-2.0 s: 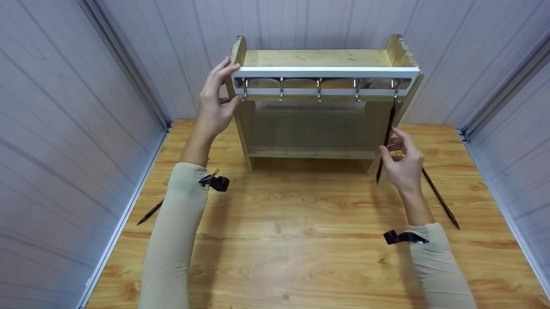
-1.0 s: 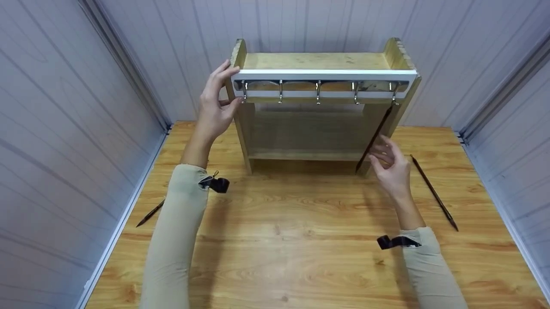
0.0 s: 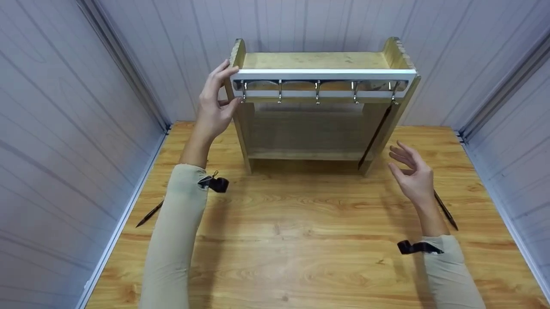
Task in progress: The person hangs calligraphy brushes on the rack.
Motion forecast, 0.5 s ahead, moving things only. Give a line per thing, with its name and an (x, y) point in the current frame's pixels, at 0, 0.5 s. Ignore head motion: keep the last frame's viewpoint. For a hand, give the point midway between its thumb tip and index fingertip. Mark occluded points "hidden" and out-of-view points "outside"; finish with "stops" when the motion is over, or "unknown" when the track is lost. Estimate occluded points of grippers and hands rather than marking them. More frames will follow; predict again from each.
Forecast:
right hand: (390, 152) (410, 157)

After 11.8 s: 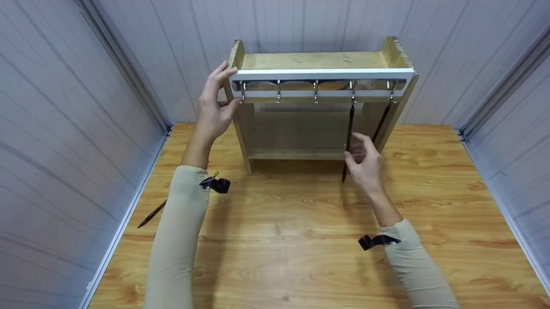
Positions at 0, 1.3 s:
right hand: (346, 142) (357, 144)

